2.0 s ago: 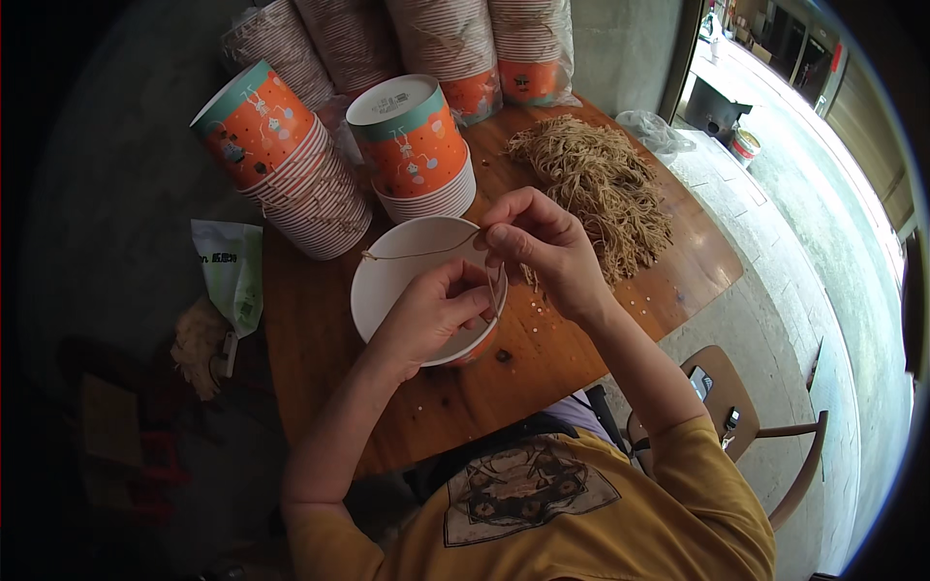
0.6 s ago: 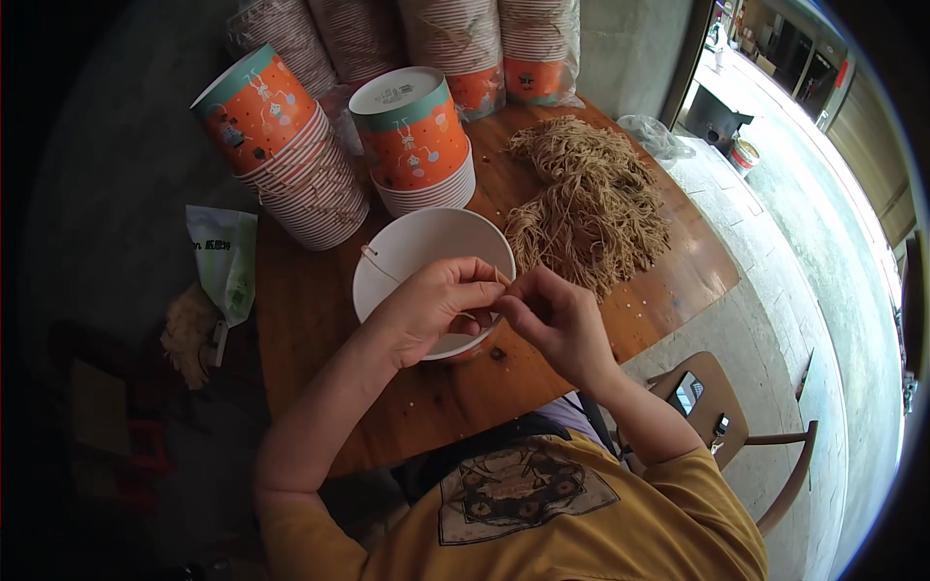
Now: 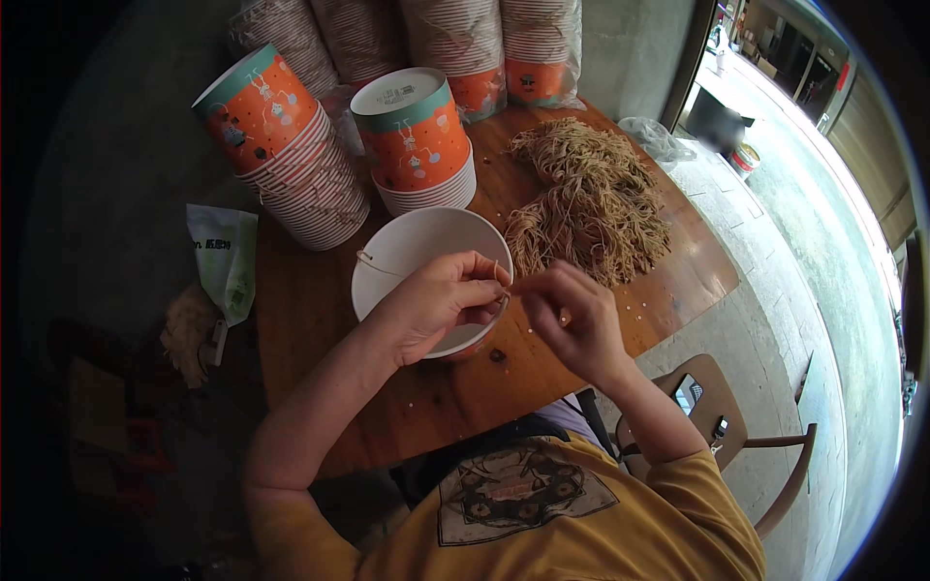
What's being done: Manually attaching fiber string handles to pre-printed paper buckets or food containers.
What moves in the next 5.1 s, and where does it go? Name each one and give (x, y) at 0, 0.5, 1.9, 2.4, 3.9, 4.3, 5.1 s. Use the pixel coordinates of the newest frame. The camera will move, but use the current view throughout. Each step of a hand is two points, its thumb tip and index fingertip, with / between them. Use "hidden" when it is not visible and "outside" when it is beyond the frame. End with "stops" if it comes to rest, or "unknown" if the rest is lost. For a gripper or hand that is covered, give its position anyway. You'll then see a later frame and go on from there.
orange printed paper bucket: (430, 279) (431, 283) (421, 296) (422, 291) (422, 291) (425, 291) (431, 296)
tan fiber string: (395, 275) (400, 273) (389, 290) (403, 285) (409, 286) (414, 287) (403, 287)
left hand: (498, 284)/(506, 281) (504, 293)/(491, 276) (491, 326)/(482, 305) (479, 321)/(477, 300) (478, 325)/(479, 314) (487, 319)/(486, 292) (494, 307)/(480, 275)
right hand: (523, 304)/(516, 287) (524, 289)/(512, 278) (507, 328)/(503, 308) (499, 324)/(510, 307) (502, 332)/(508, 318) (508, 325)/(512, 312) (525, 329)/(509, 310)

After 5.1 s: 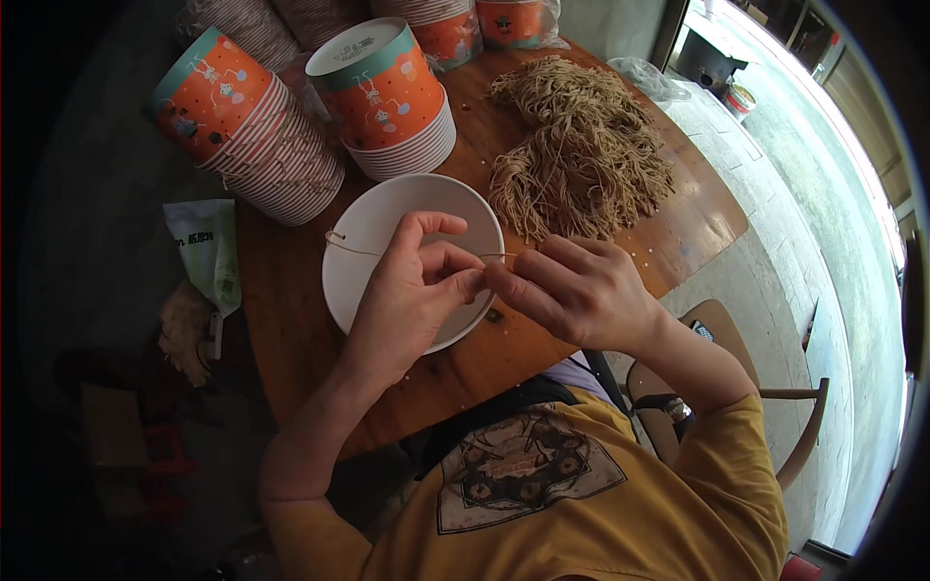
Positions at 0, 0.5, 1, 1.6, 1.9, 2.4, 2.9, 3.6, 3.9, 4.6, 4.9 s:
tan fiber string: (378, 256) (381, 260) (384, 258) (394, 265) (392, 264) (394, 261) (395, 261) (400, 251) (464, 240) stops
left hand: (483, 267)/(465, 232) (482, 271)/(466, 241) (482, 274)/(468, 242) (495, 287)/(484, 245) (494, 287)/(483, 245) (476, 285)/(474, 254) (478, 281)/(473, 267) (474, 281)/(473, 264) (473, 290)/(476, 266) (475, 287)/(480, 275) (477, 288)/(483, 272)
right hand: (521, 288)/(500, 269) (507, 265)/(506, 267) (505, 254)/(506, 269) (507, 252)/(501, 265) (510, 255)/(495, 267) (510, 281)/(506, 270) (513, 284)/(508, 268) (524, 279)/(526, 269) (540, 279)/(540, 260) (542, 291)/(543, 272) (536, 289)/(537, 273)

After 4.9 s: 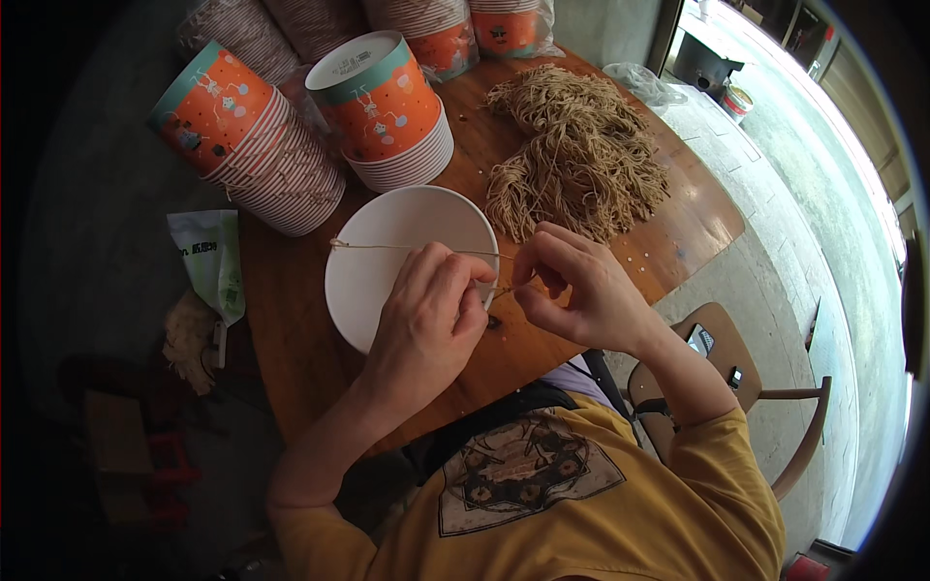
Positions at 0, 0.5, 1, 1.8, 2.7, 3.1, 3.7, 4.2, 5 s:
orange printed paper bucket: (411, 269) (409, 271) (410, 272) (402, 274) (407, 353) (180, 97) (180, 77) (210, 108) (207, 106)
tan fiber string: (458, 251) (405, 255) (407, 263) (386, 264) hidden hidden hidden hidden hidden
orange printed paper bucket: (375, 96) (375, 96) (375, 96) (375, 96) (375, 96) (375, 96) (375, 96) (369, 98) (340, 17)
left hand: (473, 295)/(478, 280) (491, 297)/(486, 284) (496, 297)/(487, 290) (490, 310)/(479, 288) (370, 275)/(365, 244) unknown
right hand: (530, 295)/(530, 280) (522, 288)/(515, 284) (518, 288)/(517, 281) (507, 297)/(497, 283) (465, 149)/(445, 135) outside (239, 14)/(255, 6) (332, 100)/(330, 66) outside

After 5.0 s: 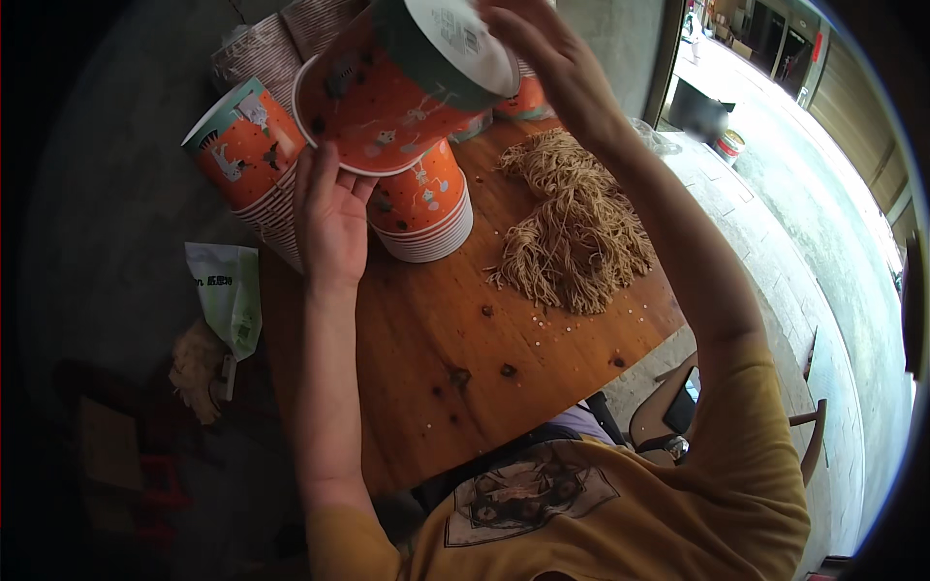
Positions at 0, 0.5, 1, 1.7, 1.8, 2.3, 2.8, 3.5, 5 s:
orange printed paper bucket: (403, 84) (421, 287) (419, 318) (451, 307) (451, 307) (451, 307) (451, 307) (451, 307) (436, 319)
tan fiber string: hidden hidden (558, 255) (565, 282) (562, 292) (561, 340) (588, 351) (585, 334) (580, 315)
left hand: (323, 145)/(333, 126) (387, 290)/(385, 293) (435, 342)/(442, 277) (525, 375)/(539, 359) (525, 385)/(536, 377) (503, 414)/(494, 408) (519, 410)/(506, 395) (505, 386)/(502, 363) (489, 320)/(482, 319)
right hand: (495, 40)/(485, 21) (548, 269)/(546, 262) (477, 324)/(471, 320) (509, 320)/(500, 322) (509, 334)/(497, 337) (515, 395)/(502, 400) (532, 403)/(533, 407) (530, 387)/(534, 387) (515, 337)/(515, 335)

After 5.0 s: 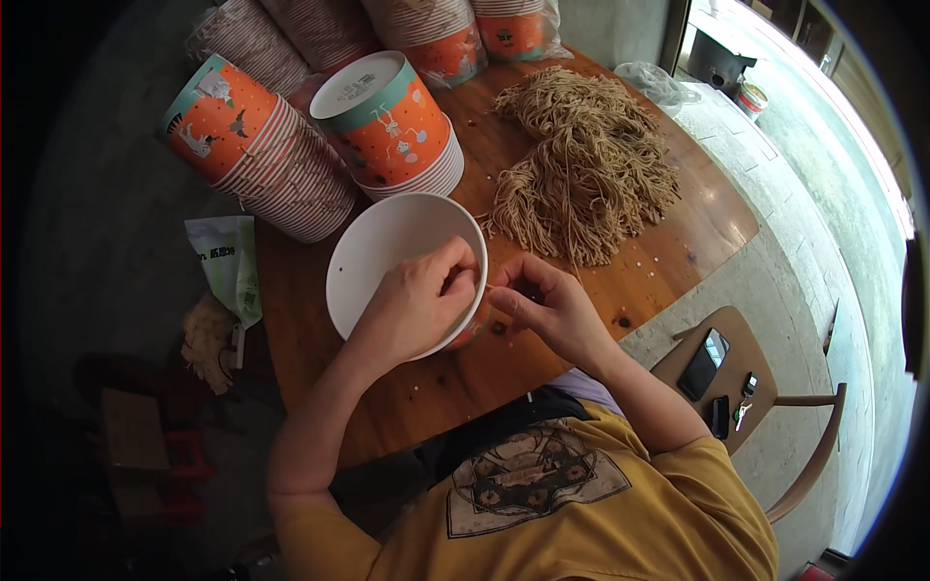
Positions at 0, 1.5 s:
tan fiber string: (573, 267) (492, 243)
left hand: (466, 275)/(458, 274) (496, 254)/(509, 252)
right hand: (497, 293)/(499, 290) (465, 222)/(458, 212)

